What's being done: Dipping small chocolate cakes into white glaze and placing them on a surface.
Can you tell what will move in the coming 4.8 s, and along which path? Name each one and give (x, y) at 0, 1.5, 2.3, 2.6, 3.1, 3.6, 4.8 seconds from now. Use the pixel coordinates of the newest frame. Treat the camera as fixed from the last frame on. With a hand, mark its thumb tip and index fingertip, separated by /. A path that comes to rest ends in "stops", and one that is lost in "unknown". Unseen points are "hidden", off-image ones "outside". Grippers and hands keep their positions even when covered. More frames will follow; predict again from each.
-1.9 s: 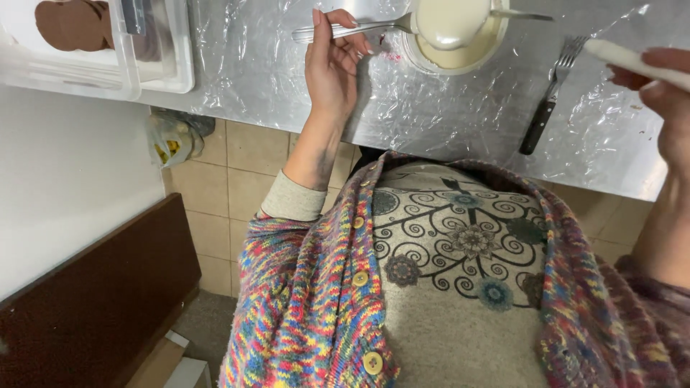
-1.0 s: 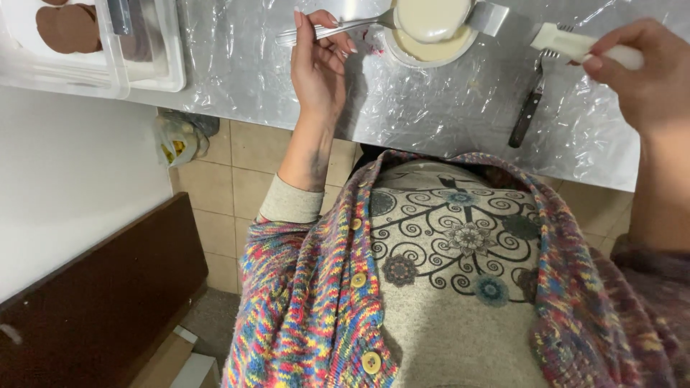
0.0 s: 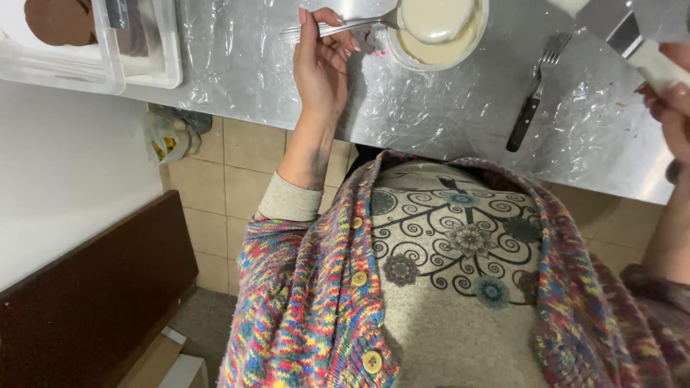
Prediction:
white-handled offset spatula: (621, 34) (506, 71) (525, 51) (535, 46) (549, 41) (546, 55) (518, 33)
left hand: (298, 17)/(333, 24) (317, 27)/(358, 35) (316, 26)/(356, 35) (314, 26)/(354, 36) (312, 26)/(350, 33) (311, 25)/(346, 31) (297, 11)/(335, 18)
right hand: (667, 86)/(666, 69) (542, 125)/(547, 103) (566, 121)/(570, 90) (573, 119)/(580, 83) (580, 106)/(593, 80) (582, 104)/(590, 78) (554, 72)/(551, 39)

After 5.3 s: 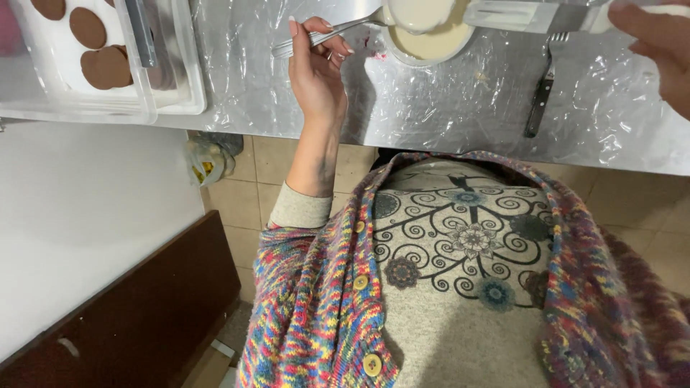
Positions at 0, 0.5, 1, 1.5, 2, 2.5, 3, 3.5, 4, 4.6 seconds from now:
silver metal fork: (340, 29) (338, 24) (340, 29) (340, 29) (342, 29) (343, 29) (344, 31) (346, 36) (350, 39) (339, 34)
white-handled offset spatula: (544, 32) (572, 45) (541, 45) (520, 57) (508, 54) (534, 48) (547, 37) (540, 21) (525, 7) (547, 13)
white-glazed round cake: (420, 9) (420, 9) (418, 12) (416, 11) (419, 12) (419, 10) (418, 10) (423, 15) (427, 21) (419, 16)

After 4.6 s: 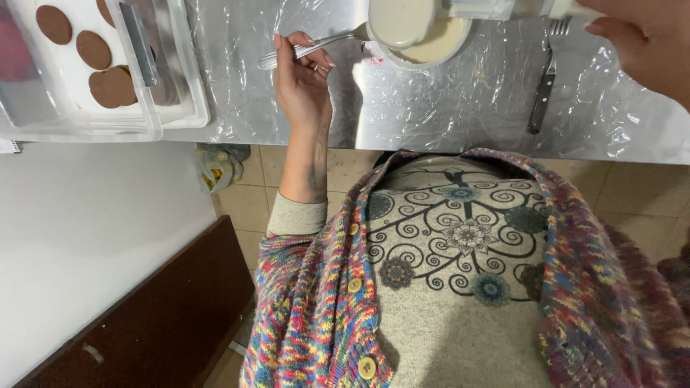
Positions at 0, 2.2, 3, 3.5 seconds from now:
white-handled offset spatula: (530, 6) (528, 35) (494, 61) (499, 49)
white-glazed round cake: (401, 18) (417, 20) (417, 24) (418, 26)
left hand: (273, 42)/(305, 47) (286, 39)/(318, 41) (290, 41)/(321, 44) (289, 43)/(323, 48)
right hand: (590, 23)/(578, 2) (602, 67)/(597, 36) (553, 94)/(560, 66) (563, 82)/(567, 55)

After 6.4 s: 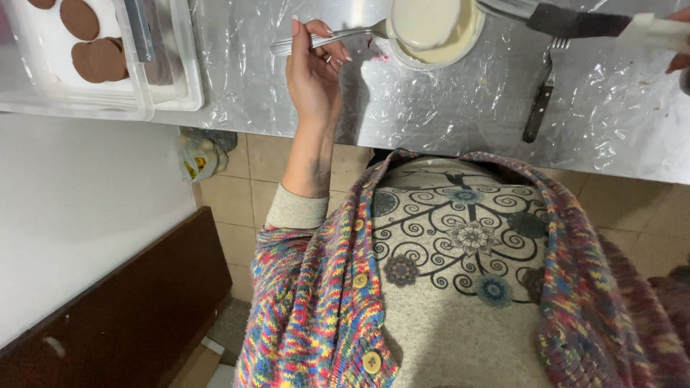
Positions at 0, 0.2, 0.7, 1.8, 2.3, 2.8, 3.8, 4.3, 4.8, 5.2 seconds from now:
silver metal fork: (339, 36) (340, 33) (342, 34) (336, 31) (339, 30) (347, 24) (362, 22) (360, 22) (282, 58) (298, 48)
white-handled offset spatula: hidden (565, 45) (521, 50) (527, 35) (577, 23) (593, 20) (636, 14) outside (576, 3) (420, 84)
white-glazed round cake: (425, 19) (427, 17) (427, 20) (422, 15) (428, 14) (439, 10) outside (413, 4) hidden hidden
left hand: (291, 28)/(324, 36) (292, 27)/(325, 35) (296, 26)/(327, 34) (287, 24)/(318, 34) (292, 24)/(324, 32) (301, 17)/(334, 25) (325, 18)/(356, 20) (300, 34)/(335, 44) (266, 63)/(299, 56) (276, 70)/(297, 50)

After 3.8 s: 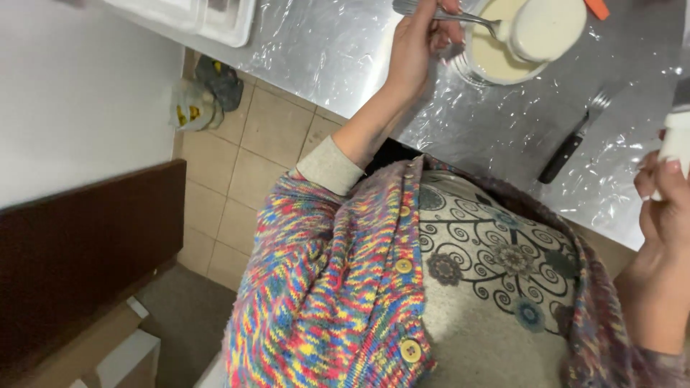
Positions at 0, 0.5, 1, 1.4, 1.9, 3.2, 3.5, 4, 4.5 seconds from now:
silver metal fork: (457, 16) (455, 16) (362, 21) (379, 18) (379, 20) (381, 23) (380, 23) (365, 41) (380, 76)
white-handled offset spatula: (680, 102) (684, 87) (647, 73) (488, 96) (460, 63) (458, 53) (458, 50) (457, 59) (494, 88)
white-glazed round cake: (548, 27) (513, 18) hidden hidden hidden hidden hidden hidden hidden
left hand: outside/(451, 12) (393, 4)/(420, 28) (345, 19)/(379, 26) (350, 31)/(375, 21) (354, 31)/(378, 18) (357, 35)/(381, 22) (357, 38)/(379, 24) (339, 57)/(361, 44) (343, 82)/(369, 75)
right hand: (668, 160)/(663, 148) (677, 143)/(673, 127) (651, 141)/(639, 135) (523, 136)/(526, 110) (490, 99)/(491, 69) (493, 88)/(491, 60) (494, 85)/(491, 58) (495, 91)/(491, 65) (529, 134)/(534, 100)

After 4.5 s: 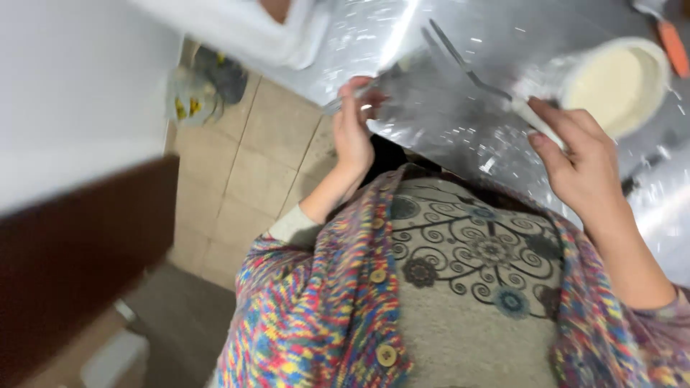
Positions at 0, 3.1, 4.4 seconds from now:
silver metal fork: (377, 82) (452, 90) hidden
left hand: (341, 89)/(366, 80) (395, 89)/(427, 81) (517, 46)/(505, 68)

